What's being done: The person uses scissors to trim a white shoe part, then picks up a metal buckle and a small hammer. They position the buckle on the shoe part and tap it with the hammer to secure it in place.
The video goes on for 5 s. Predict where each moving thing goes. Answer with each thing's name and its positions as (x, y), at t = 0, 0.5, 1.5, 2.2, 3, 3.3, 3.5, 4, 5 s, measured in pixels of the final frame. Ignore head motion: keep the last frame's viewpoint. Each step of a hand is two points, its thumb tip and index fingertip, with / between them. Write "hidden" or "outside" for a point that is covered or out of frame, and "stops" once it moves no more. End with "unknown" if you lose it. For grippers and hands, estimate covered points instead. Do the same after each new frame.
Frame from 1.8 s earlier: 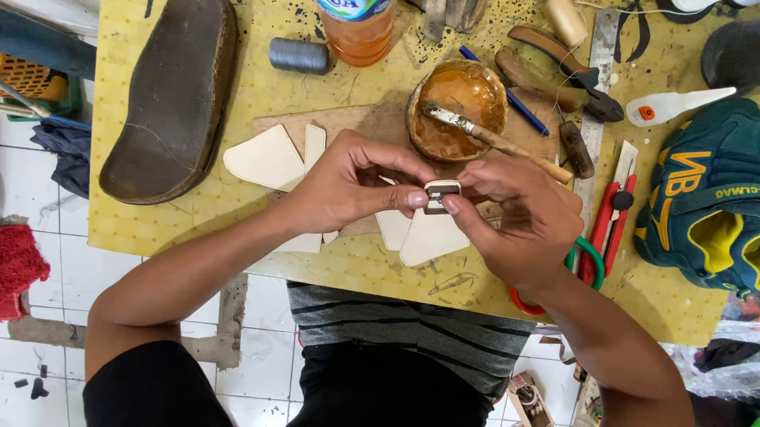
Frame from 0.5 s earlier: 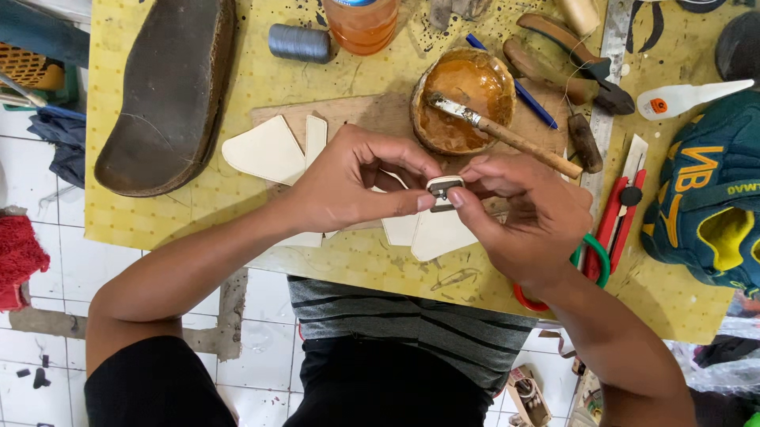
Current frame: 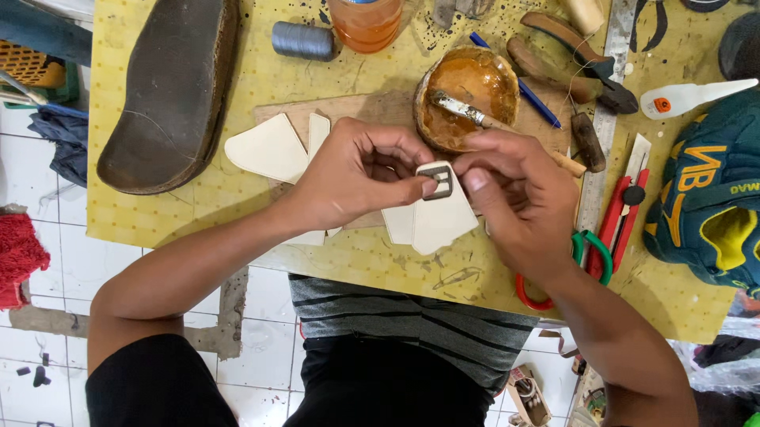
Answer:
cream leather shoe tab: (442, 211) (438, 206) (439, 219) (448, 208) (456, 216) (455, 215) (455, 215) (458, 215) (468, 184)
left hand: (433, 189)/(436, 170) (430, 180)/(434, 160) (431, 183)/(434, 175) (428, 171)/(432, 160) (426, 179)/(441, 167) (423, 174)/(438, 169) (424, 175)/(438, 169) (426, 176)/(446, 141) (431, 168)/(443, 132)
right hand: (468, 174)/(469, 139) (442, 188)/(457, 146) (433, 191)/(435, 162) (427, 198)/(437, 148) (438, 192)/(452, 162) (437, 191)/(448, 165) (438, 190)/(448, 164) (440, 194)/(458, 149) (428, 194)/(457, 171)

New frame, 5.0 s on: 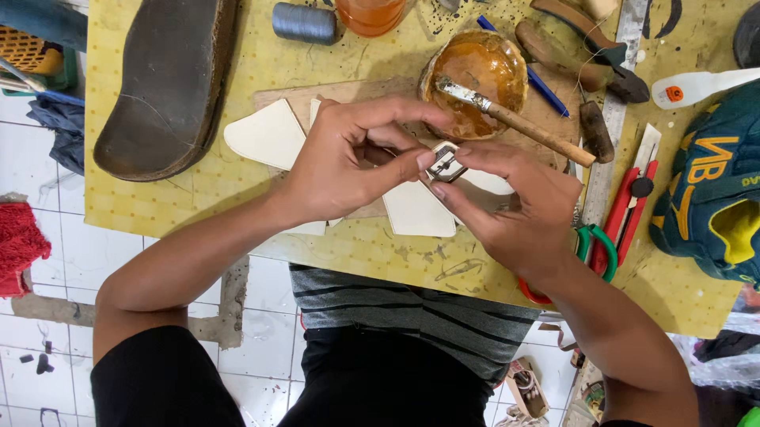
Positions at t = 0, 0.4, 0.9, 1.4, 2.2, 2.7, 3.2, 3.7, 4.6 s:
dark metal buckle: (446, 165) (450, 163) (449, 163) (450, 163) (452, 162) (441, 169) (439, 169) (442, 182) (447, 174)
cream leather shoe tab: (474, 173) (478, 173) (477, 174) (478, 173) (479, 172) (468, 180) (467, 180) (455, 205) (443, 205)
left hand: (436, 156)/(449, 118) (435, 151)/(452, 101) (437, 150)/(450, 98) (433, 149)/(446, 97) (441, 179)/(453, 128) (443, 178)/(448, 128) (440, 173)/(444, 111) (445, 190)/(452, 121) (442, 186)/(449, 110)
right hand: (432, 183)/(463, 159) (438, 179)/(467, 160) (437, 178)/(468, 160) (438, 177)/(471, 161) (439, 179)/(469, 161) (431, 181)/(458, 170) (436, 186)/(454, 166) (449, 182)/(486, 154) (450, 174)/(511, 141)

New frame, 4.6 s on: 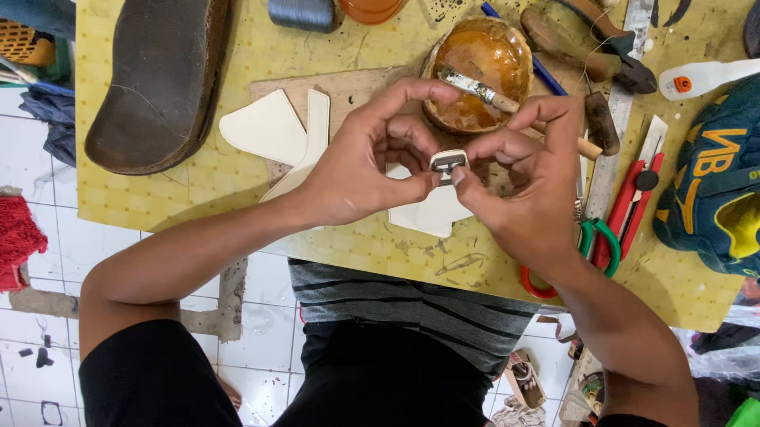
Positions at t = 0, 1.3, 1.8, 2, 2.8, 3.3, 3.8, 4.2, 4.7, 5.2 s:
dark metal buckle: (449, 167) (441, 178) (450, 171) (446, 169) (473, 147) (442, 161) (441, 162) (453, 163) (453, 154) (453, 146)
cream leather shoe tab: (445, 199) (437, 208) (447, 207) (441, 207) (441, 174) (438, 172) (437, 171) (434, 164) (431, 171) (433, 174)
left hand: (444, 180)/(452, 101) (442, 192)/(461, 119) (440, 175)/(457, 112) (439, 167)/(452, 113) (426, 171)/(450, 95) (421, 161)/(446, 89) (422, 163)/(450, 93) (426, 149)/(442, 103) (418, 147)/(444, 136) (419, 153)/(448, 154)
right hand: (453, 167)/(516, 134) (447, 181)/(493, 135) (453, 168)/(478, 146) (445, 180)/(440, 151) (464, 145)/(483, 148) (447, 160)/(447, 140) (451, 158)/(453, 145) (462, 157)/(456, 148) (457, 165)/(456, 150) (445, 160)/(454, 149)

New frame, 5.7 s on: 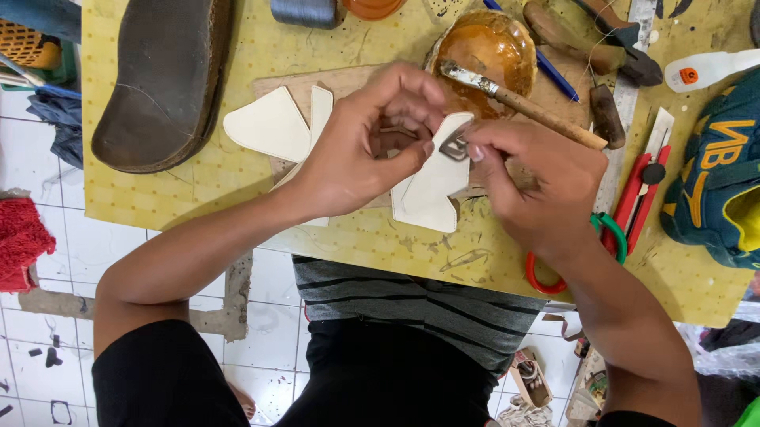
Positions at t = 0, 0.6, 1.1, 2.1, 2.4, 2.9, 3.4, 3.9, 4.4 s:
cream leather shoe tab: (438, 167) (446, 166) (437, 178) (437, 181) (436, 189) stops
left hand: (428, 146)/(441, 108) (450, 161)/(468, 127) (450, 159)/(469, 138) (449, 159)/(469, 139) (454, 162)/(467, 149) (450, 165)/(465, 143) (452, 166)/(464, 147) (450, 160)/(462, 147) (452, 160)/(459, 157)
right hand: (483, 139)/(470, 143) (479, 134)/(479, 137) (488, 129)/(479, 134) (498, 129)/(473, 145) (472, 145)/(468, 154) (467, 153)/(481, 131) (470, 152)/(481, 135) (470, 154)/(479, 136) (467, 159)/(477, 138)

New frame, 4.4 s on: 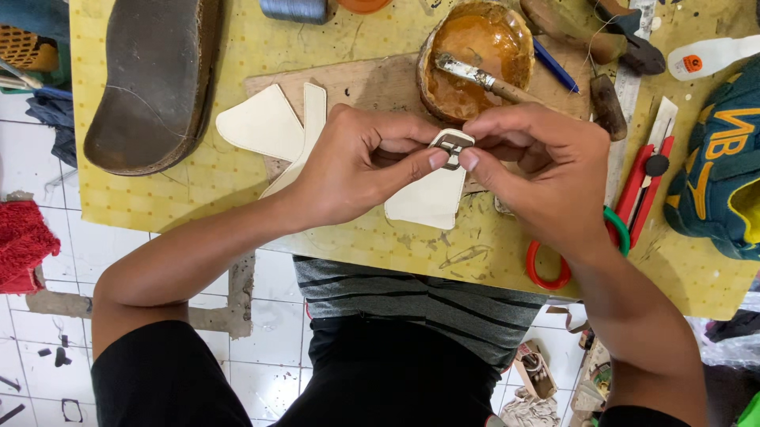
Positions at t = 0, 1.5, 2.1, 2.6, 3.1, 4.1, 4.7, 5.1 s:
dark metal buckle: (451, 149) (438, 150) (436, 149) (435, 140) (436, 143) (439, 140) (430, 123) (426, 119)
cream leather shoe tab: (430, 184) (419, 175) (417, 175) (416, 173) (416, 174) (418, 173) (413, 158) (410, 155)
worn dirty white tab with old buckle: (503, 204) (503, 204) (503, 204) (503, 204) (503, 204) (498, 180) (491, 151) (487, 152)
left hand: (446, 156)/(453, 152) (438, 156)/(440, 154) (436, 155)/(439, 153) (437, 148)/(439, 144) (438, 150)/(436, 148) (439, 147)/(440, 144) (431, 130)/(425, 132) (429, 126)/(422, 129)
right hand: (462, 154)/(471, 132) (518, 130)/(548, 99) (556, 197)/(550, 175) (534, 190)/(552, 181) (536, 172)/(522, 175) (515, 179)/(535, 181) (511, 154)/(529, 165) (510, 155)/(526, 166)

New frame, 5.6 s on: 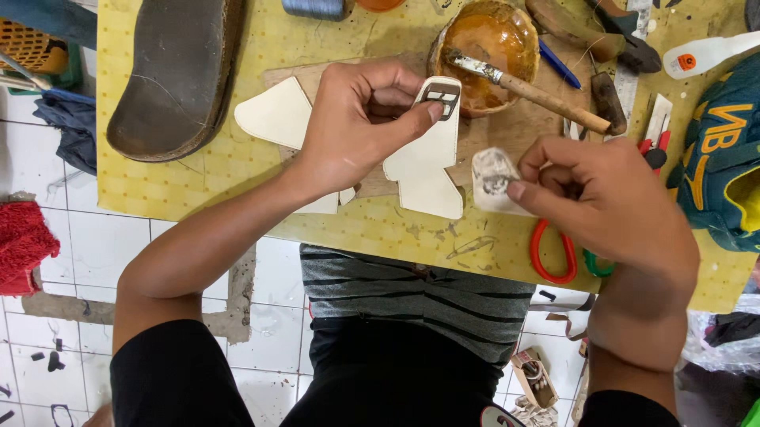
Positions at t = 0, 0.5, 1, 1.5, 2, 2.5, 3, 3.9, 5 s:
dark metal buckle: (441, 100) (447, 114) (448, 121) (443, 110) (444, 112) (444, 113) (443, 110) (460, 145) (453, 131)
cream leather shoe tab: (425, 138) (428, 151) (426, 157) (424, 147) (424, 150) (425, 149) (423, 147) (434, 179) (432, 168)
worn dirty white tab with old buckle: (499, 183) (497, 149) (496, 152) (506, 144) (497, 149) (496, 148) (498, 188) (503, 182) (503, 182)
left hand: (443, 109)/(437, 111) (447, 121)/(445, 121) (449, 130)/(448, 125) (446, 117)/(442, 121) (447, 120)/(444, 119) (446, 119)/(441, 120) (447, 119)/(442, 118) (459, 153)/(461, 149) (454, 140)/(456, 137)
right hand: (512, 186)/(534, 193) (512, 159)/(526, 170) (510, 159)/(524, 167) (523, 146)/(515, 133) (490, 170)/(559, 98) (488, 167)/(557, 95) (498, 170)/(508, 160) (452, 152)/(475, 134) (514, 131)/(505, 125)

